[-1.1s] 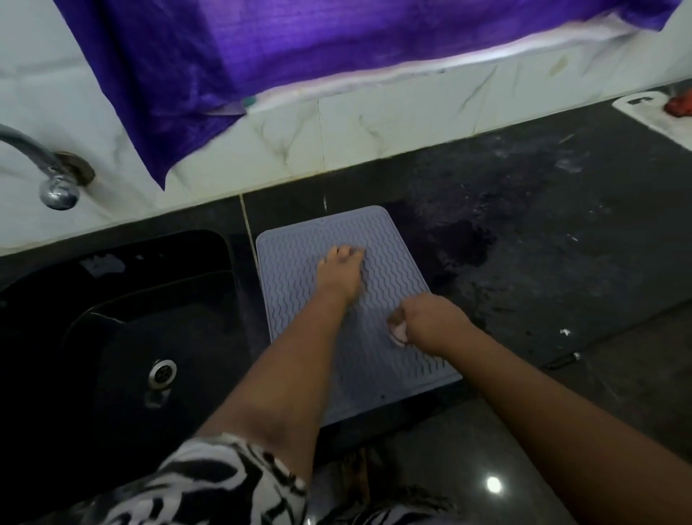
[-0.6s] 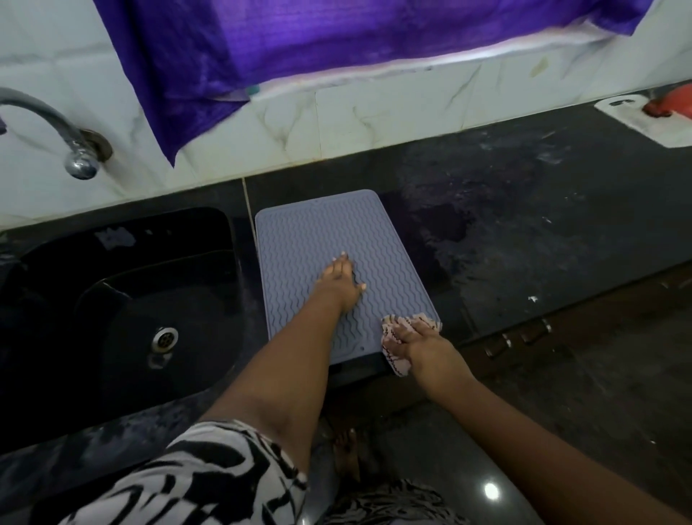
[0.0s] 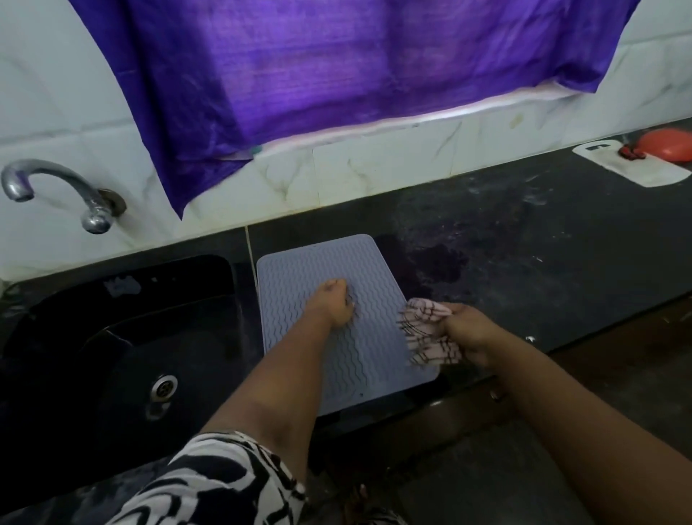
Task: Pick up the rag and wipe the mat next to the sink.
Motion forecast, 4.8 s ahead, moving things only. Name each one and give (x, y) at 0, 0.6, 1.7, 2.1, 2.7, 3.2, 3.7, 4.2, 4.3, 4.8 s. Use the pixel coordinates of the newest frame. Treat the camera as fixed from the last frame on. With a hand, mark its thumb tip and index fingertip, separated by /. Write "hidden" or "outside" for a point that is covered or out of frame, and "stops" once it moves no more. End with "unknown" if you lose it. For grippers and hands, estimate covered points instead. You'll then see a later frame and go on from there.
pink checkered rag: (427, 332) (343, 235) (373, 303) (407, 375) (357, 228) (381, 279) (394, 295) (437, 390) (440, 400) (454, 343)
left hand: (353, 301)/(344, 291) (351, 293)/(331, 240) (353, 270)/(331, 241) (352, 267)/(337, 245) (365, 285)/(342, 234) (364, 289)/(340, 240) (370, 297)/(357, 272) (379, 307)/(354, 278) (378, 307)/(351, 279) (400, 303)/(385, 276)
right hand: (436, 338)/(413, 320) (346, 233)/(340, 230) (370, 308)/(358, 289) (393, 370)/(388, 369) (356, 227)/(355, 227) (367, 281)/(374, 276) (390, 309)/(379, 288) (439, 409)/(413, 378) (446, 408)/(423, 384) (452, 327)/(448, 326)

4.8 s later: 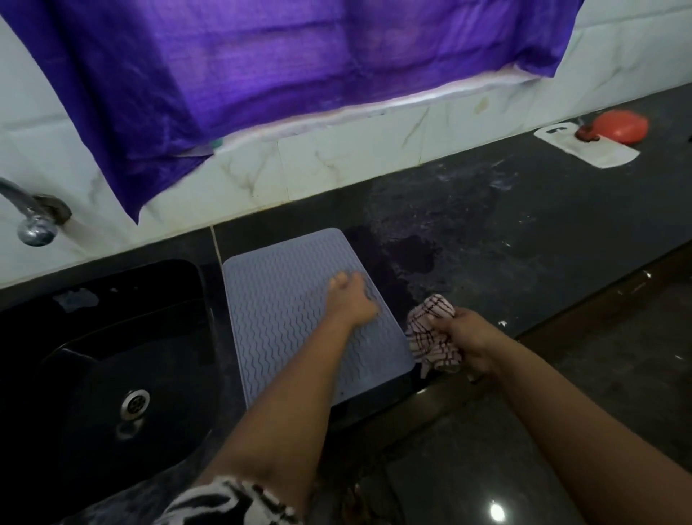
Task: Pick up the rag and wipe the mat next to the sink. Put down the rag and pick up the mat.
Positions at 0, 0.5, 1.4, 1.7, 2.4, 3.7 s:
pink checkered rag: (431, 334) (428, 298) (420, 253) stops
gray ribbed drying mat: (309, 319) (309, 319) (309, 319) (313, 319) (300, 290) (321, 305)
left hand: (376, 298)/(360, 272) (409, 273)/(416, 267) (364, 319)/(355, 292) (311, 408)/(297, 356) (272, 351)/(264, 342) (287, 418)/(295, 395)
right hand: (429, 320)/(424, 319) (420, 276)/(433, 272) (404, 285)/(387, 271) (364, 390)/(345, 362) (358, 311)/(360, 305) (391, 351)/(373, 325)

